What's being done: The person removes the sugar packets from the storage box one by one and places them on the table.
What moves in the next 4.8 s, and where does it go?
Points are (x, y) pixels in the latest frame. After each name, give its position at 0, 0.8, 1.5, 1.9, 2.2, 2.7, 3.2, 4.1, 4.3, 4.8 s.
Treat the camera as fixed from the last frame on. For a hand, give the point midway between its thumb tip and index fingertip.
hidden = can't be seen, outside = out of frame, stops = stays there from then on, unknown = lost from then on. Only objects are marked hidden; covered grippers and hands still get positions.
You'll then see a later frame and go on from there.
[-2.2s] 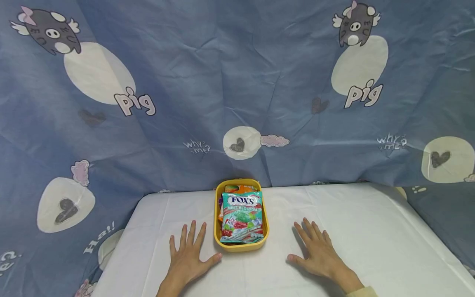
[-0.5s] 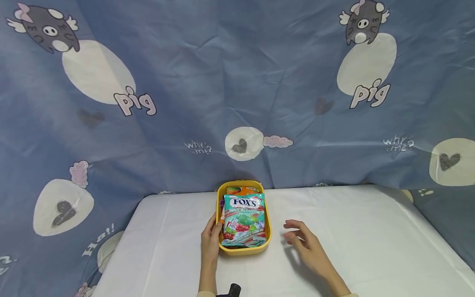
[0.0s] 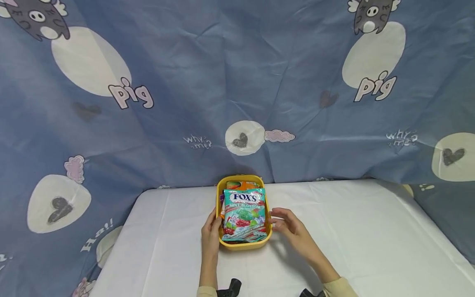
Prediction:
teal Fox's mint candy packet: (244, 214) (244, 214) (242, 214) (241, 213) (240, 212) (241, 212) (241, 213) (246, 212) (249, 210) (257, 205)
right hand: (269, 216) (248, 215) (242, 212) (242, 212) (247, 209) (249, 210) (248, 209) (256, 201) (259, 200) (266, 196)

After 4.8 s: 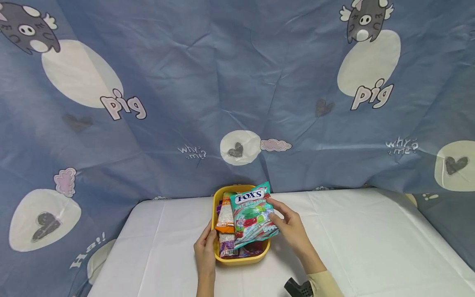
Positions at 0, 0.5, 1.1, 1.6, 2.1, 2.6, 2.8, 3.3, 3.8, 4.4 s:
teal Fox's mint candy packet: (254, 215) (259, 213) (266, 211) (275, 208) (279, 208) (286, 206) (287, 206) (289, 210) (286, 216) (284, 218)
right hand: (263, 207) (269, 205) (276, 202) (285, 200) (289, 199) (297, 198) (297, 199) (299, 201) (295, 207) (294, 211)

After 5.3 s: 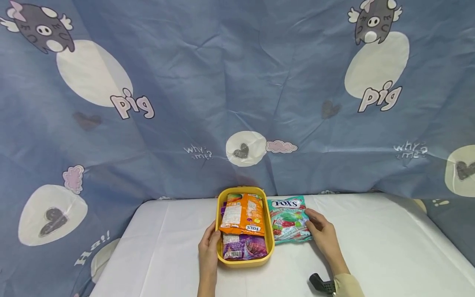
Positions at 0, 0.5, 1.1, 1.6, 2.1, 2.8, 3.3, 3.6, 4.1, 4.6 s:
right hand: (301, 215) (305, 213) (308, 213) (302, 210) (280, 211) (254, 214) (242, 207) (240, 209) (243, 205) (246, 200)

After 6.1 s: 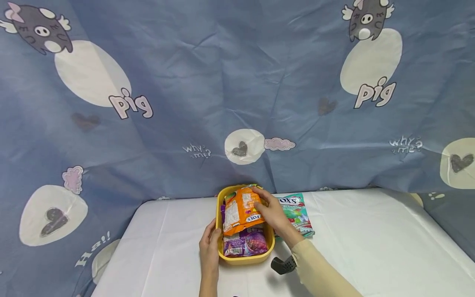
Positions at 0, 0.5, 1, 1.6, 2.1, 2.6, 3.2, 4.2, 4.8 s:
orange Fox's candy packet: (243, 210) (247, 213) (255, 211) (262, 206) (270, 205) (278, 203) (282, 203) (288, 201) (290, 201)
right hand: (248, 195) (253, 198) (262, 198) (270, 194) (278, 191) (287, 189) (291, 189) (297, 188) (300, 188)

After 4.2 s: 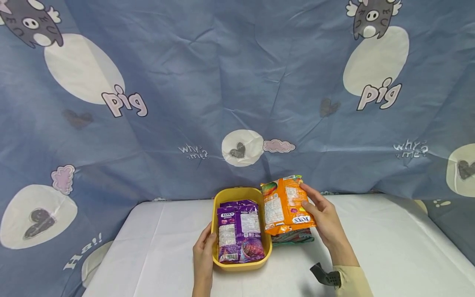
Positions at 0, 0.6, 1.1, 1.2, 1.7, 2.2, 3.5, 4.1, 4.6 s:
orange Fox's candy packet: (286, 205) (289, 206) (296, 204) (297, 204) (307, 203) (314, 204) (328, 212) (331, 220) (329, 222)
right hand: (297, 192) (299, 192) (306, 191) (308, 191) (317, 191) (325, 192) (335, 199) (340, 207) (339, 212)

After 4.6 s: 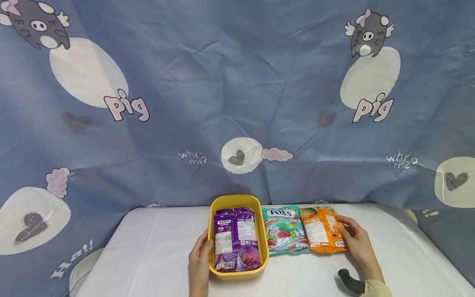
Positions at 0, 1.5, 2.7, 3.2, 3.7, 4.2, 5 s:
right hand: (333, 220) (312, 231) (276, 236) (258, 230) (234, 234) stops

